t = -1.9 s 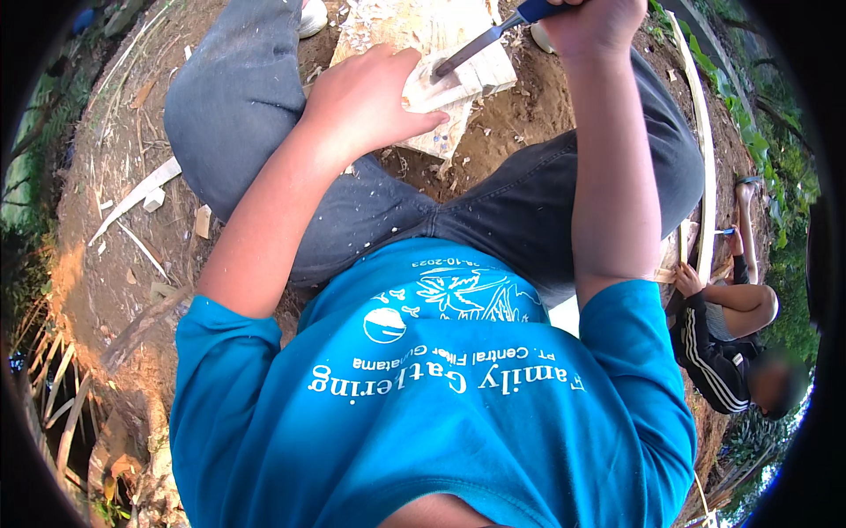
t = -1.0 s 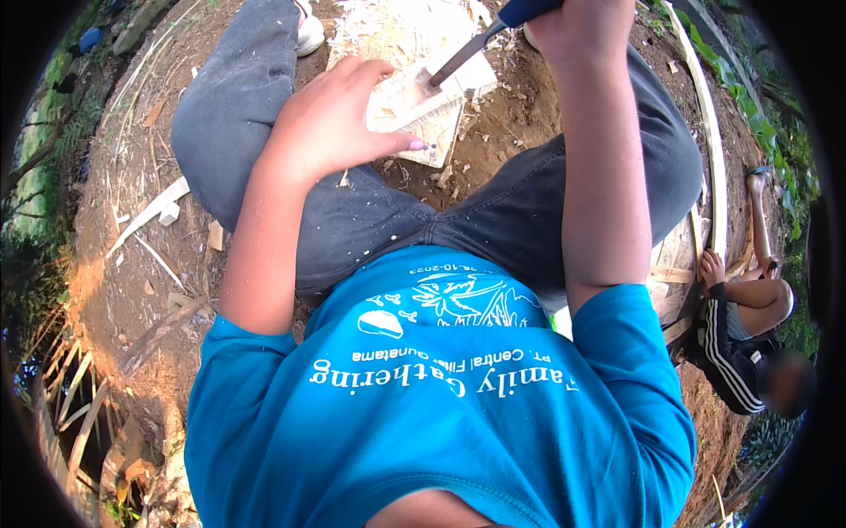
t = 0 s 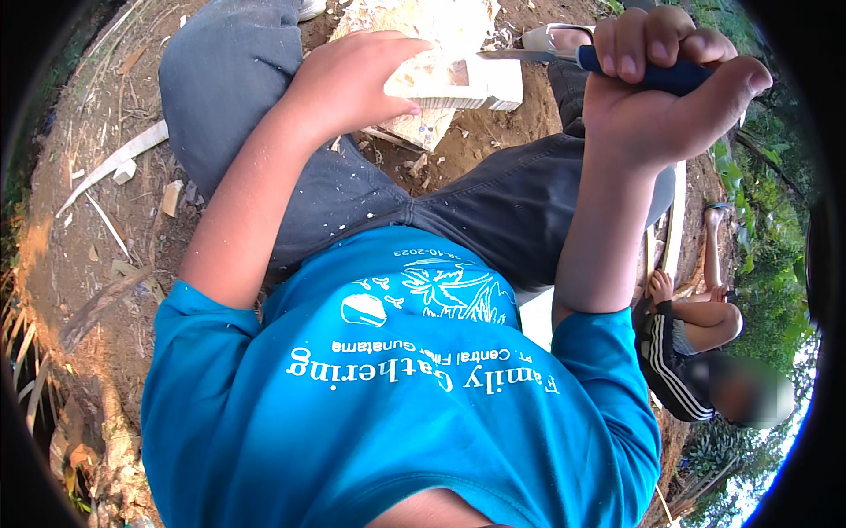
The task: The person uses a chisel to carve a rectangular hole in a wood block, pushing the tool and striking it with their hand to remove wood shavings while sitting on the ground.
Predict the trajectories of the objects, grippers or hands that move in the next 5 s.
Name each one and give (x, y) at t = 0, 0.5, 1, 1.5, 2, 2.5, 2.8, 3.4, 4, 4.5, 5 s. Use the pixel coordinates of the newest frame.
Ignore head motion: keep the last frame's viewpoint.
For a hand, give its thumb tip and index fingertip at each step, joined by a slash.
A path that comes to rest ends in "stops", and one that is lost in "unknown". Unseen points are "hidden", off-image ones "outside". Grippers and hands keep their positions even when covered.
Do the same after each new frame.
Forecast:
blue-handled chisel: (579, 57) (492, 29) (491, 17) (462, 21) (487, 25) (488, 24) (475, 24) (474, 26) (480, 42) (452, 48) (449, 44)
left hand: (409, 98)/(424, 43) (411, 93)/(427, 43) (406, 91)/(423, 40) (401, 94)/(422, 42) (404, 98)/(417, 43) (406, 92)/(420, 42) (406, 93)/(421, 42) (403, 99)/(415, 41) (487, 52)/(497, 22) (431, 101)/(405, 40) (434, 98)/(408, 51)

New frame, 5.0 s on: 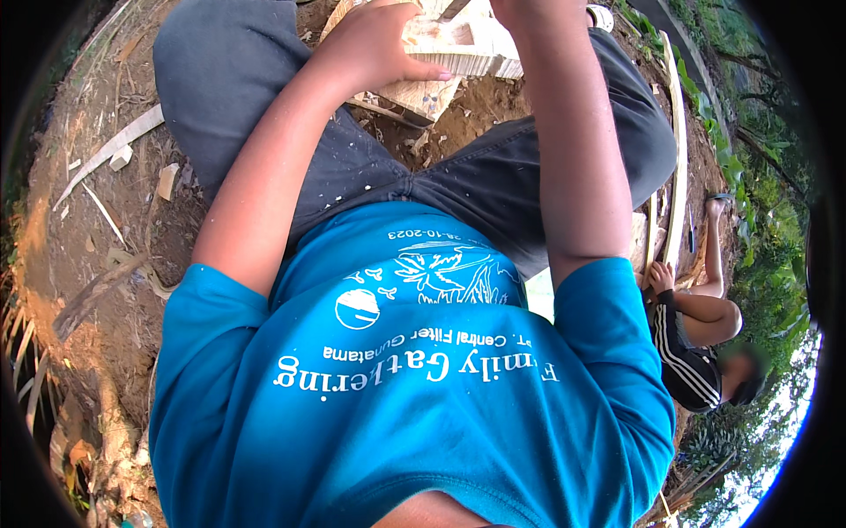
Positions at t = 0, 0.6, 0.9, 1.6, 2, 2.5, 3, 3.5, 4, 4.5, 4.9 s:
blue-handled chisel: (455, 8) (444, 7) (458, 6) outside outside (441, 4) outside outside (437, 7) (429, 11) (441, 5)
pale wood block with carved hollow: (457, 48) (451, 48) (456, 50) (450, 52) (455, 48) (452, 49) (441, 50) (449, 49) (435, 51) stops
left hand: (437, 70)/(410, 24) (435, 72)/(407, 28) (435, 73)/(410, 25) (432, 75)/(408, 17) (435, 72)/(401, 14) (436, 72)/(401, 17) (431, 75)/(402, 15) (436, 70)/(401, 10) (398, 74)/(392, 17) (399, 70)/(391, 20) (397, 76)/(375, 19)

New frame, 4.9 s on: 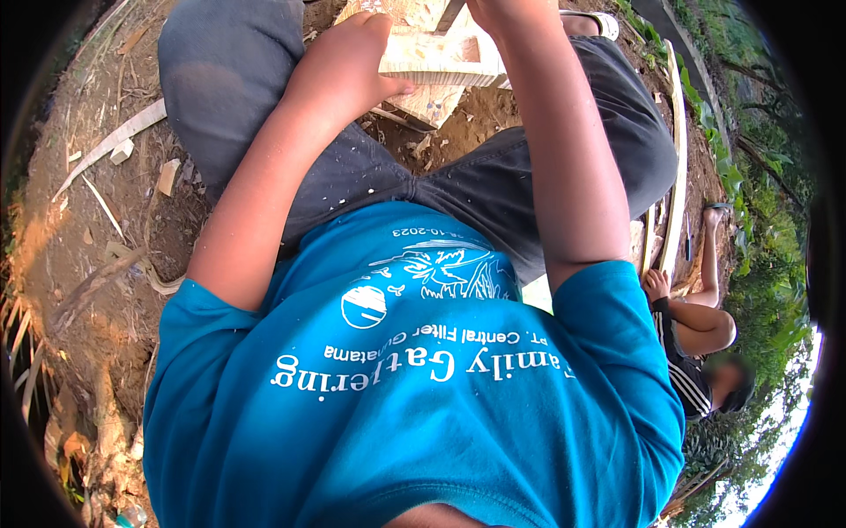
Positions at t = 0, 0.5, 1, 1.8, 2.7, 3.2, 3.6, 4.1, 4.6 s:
blue-handled chisel: (451, 12) (445, 1) outside outside (417, 4) (422, 1) outside stops

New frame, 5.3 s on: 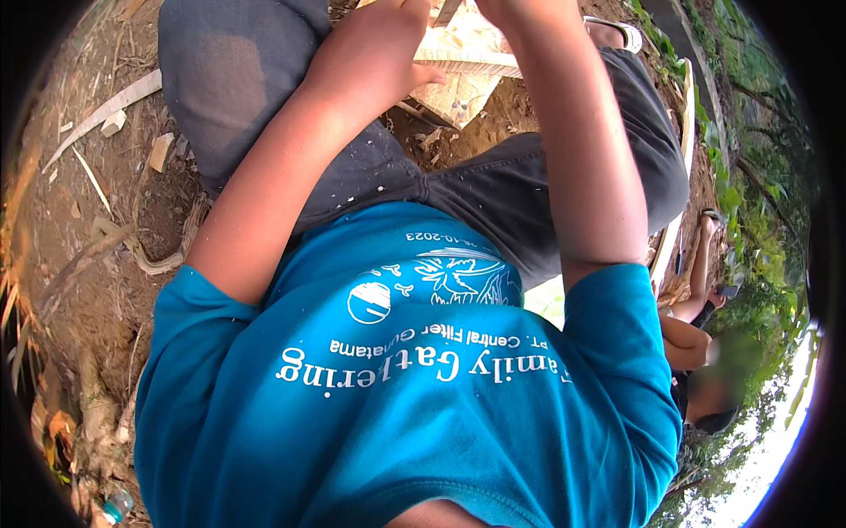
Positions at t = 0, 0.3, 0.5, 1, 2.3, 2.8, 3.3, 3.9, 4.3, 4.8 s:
blue-handled chisel: (449, 9) (487, 7) (599, 37) (554, 26) (542, 24) (588, 40) (541, 17) (594, 68) (570, 33) (537, 19)
pale wood block with carved hollow: (467, 46) (484, 48) (498, 52) (492, 54) (498, 58) (496, 49) (480, 48) (480, 54) (484, 52) (477, 52)
left hand: (421, 64)/(417, 16) (429, 69)/(420, 16) (454, 77)/(439, 14) (456, 85)/(444, 25) (463, 91)/(456, 38) (465, 92)/(443, 41) (453, 91)/(429, 43) (456, 98)/(437, 45) (456, 98)/(434, 46) (451, 98)/(427, 51)

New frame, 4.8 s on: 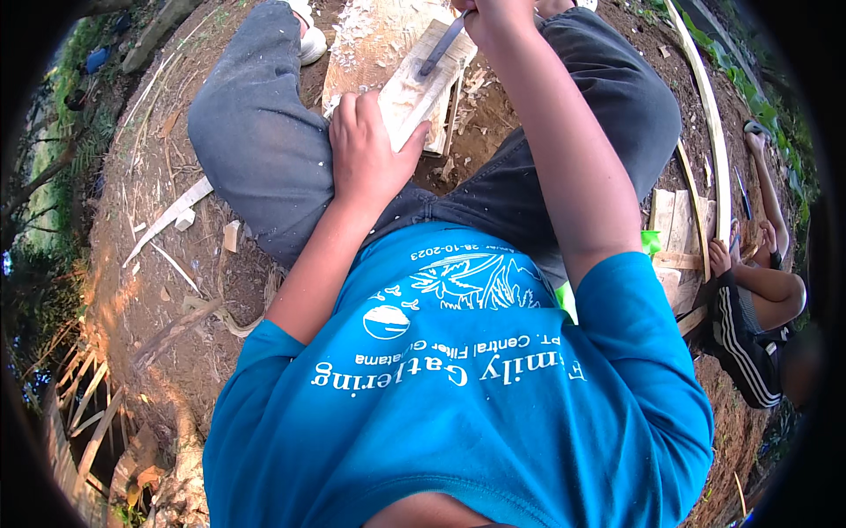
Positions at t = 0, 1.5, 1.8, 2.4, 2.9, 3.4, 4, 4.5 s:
blue-handled chisel: (453, 30) (453, 28) (423, 32) (451, 21) (444, 19) (448, 20) outside (420, 27)

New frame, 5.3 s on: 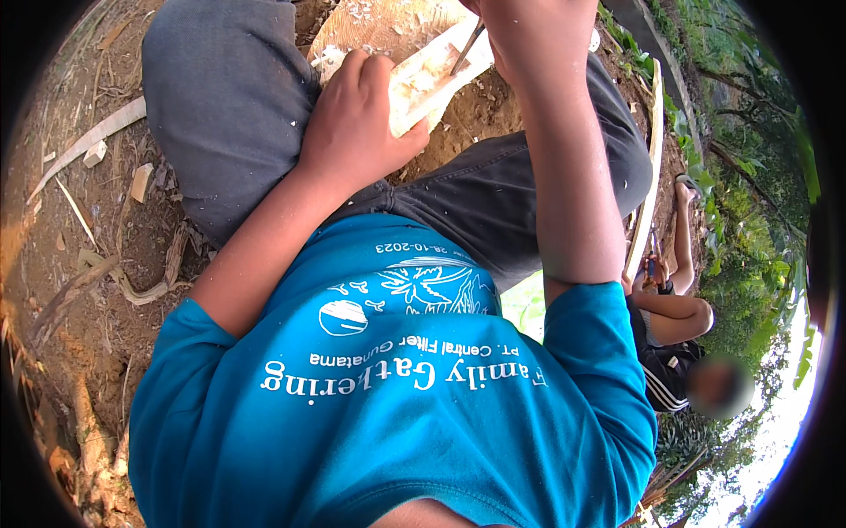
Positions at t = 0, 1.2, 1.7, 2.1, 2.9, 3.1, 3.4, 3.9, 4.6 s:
blue-handled chisel: (476, 32) (536, 41) (470, 31) (541, 103) (462, 3) (454, 1) (471, 9) (554, 112) (513, 11)
right hand: outside outside outside (608, 69)/(585, 105) outside outside outside (624, 98)/(605, 125) outside

